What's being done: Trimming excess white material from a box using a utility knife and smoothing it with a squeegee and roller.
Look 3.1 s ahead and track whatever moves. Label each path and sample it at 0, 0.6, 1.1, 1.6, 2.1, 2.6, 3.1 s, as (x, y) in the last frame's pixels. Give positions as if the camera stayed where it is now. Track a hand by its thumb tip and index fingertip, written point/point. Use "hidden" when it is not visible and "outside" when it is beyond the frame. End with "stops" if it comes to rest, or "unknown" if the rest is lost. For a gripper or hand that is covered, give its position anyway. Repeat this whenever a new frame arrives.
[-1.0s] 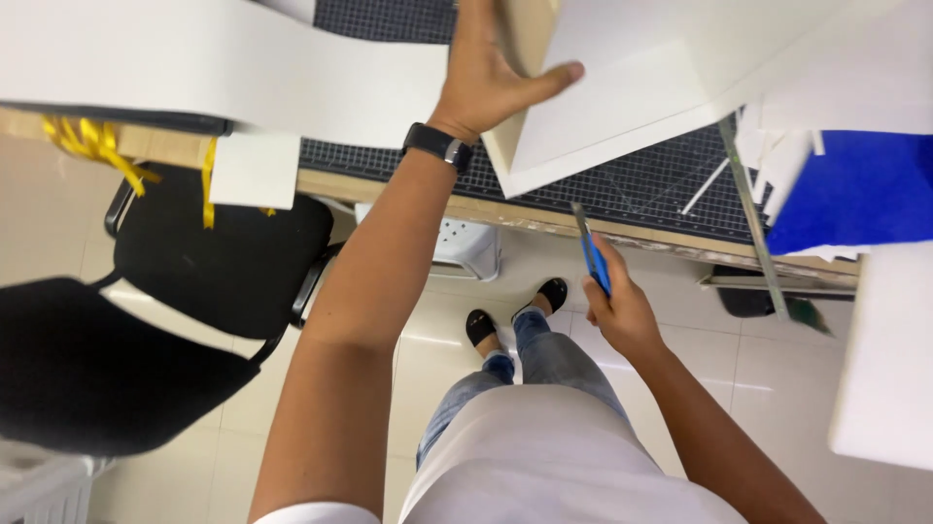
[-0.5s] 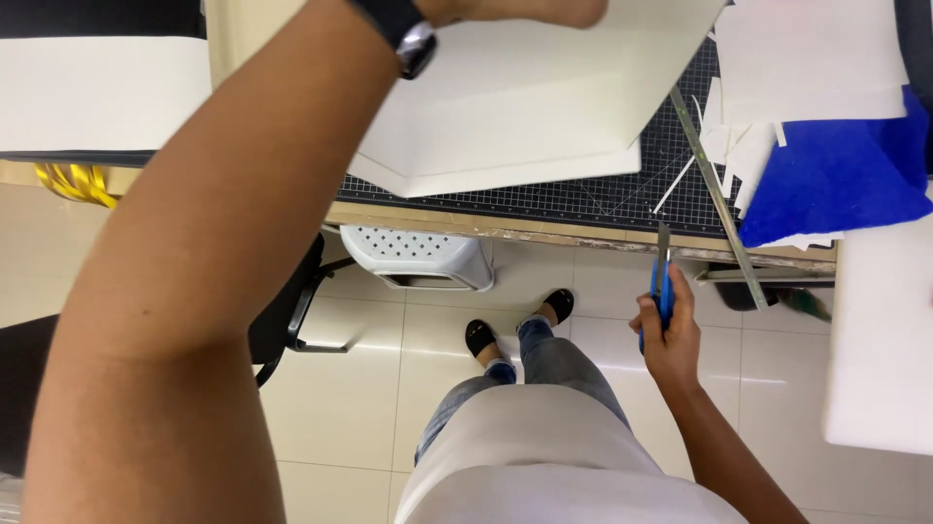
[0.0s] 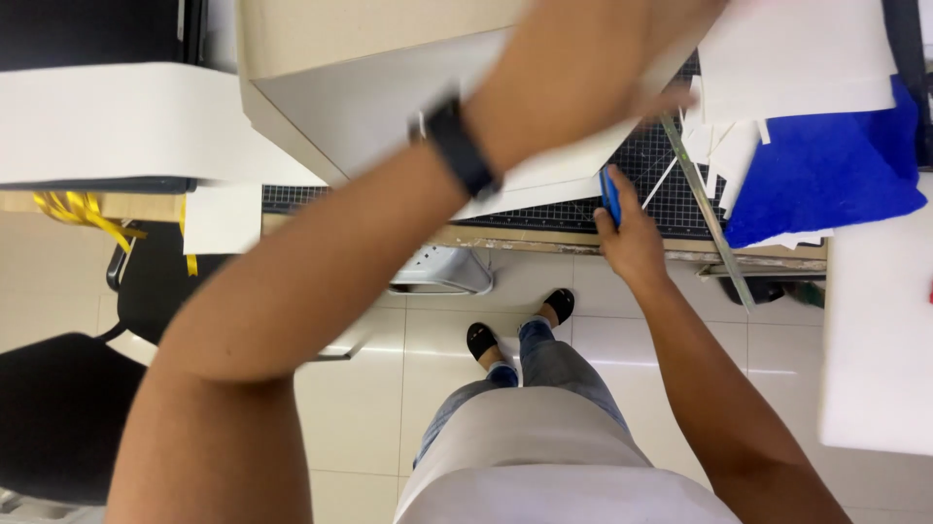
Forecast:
large white-lined cardboard box: hidden (439, 105) (438, 123) (440, 130) (438, 118) (440, 89) (537, 164)
blue utility knife: (609, 195) (623, 213) (613, 214) (607, 211) (625, 243) (646, 153) (689, 233)
right hand: (604, 214)/(613, 176) (615, 239)/(626, 191) (613, 243)/(613, 197) (610, 244)/(608, 198) (627, 266)/(627, 220) (635, 147)/(655, 125) (642, 269)/(658, 252)

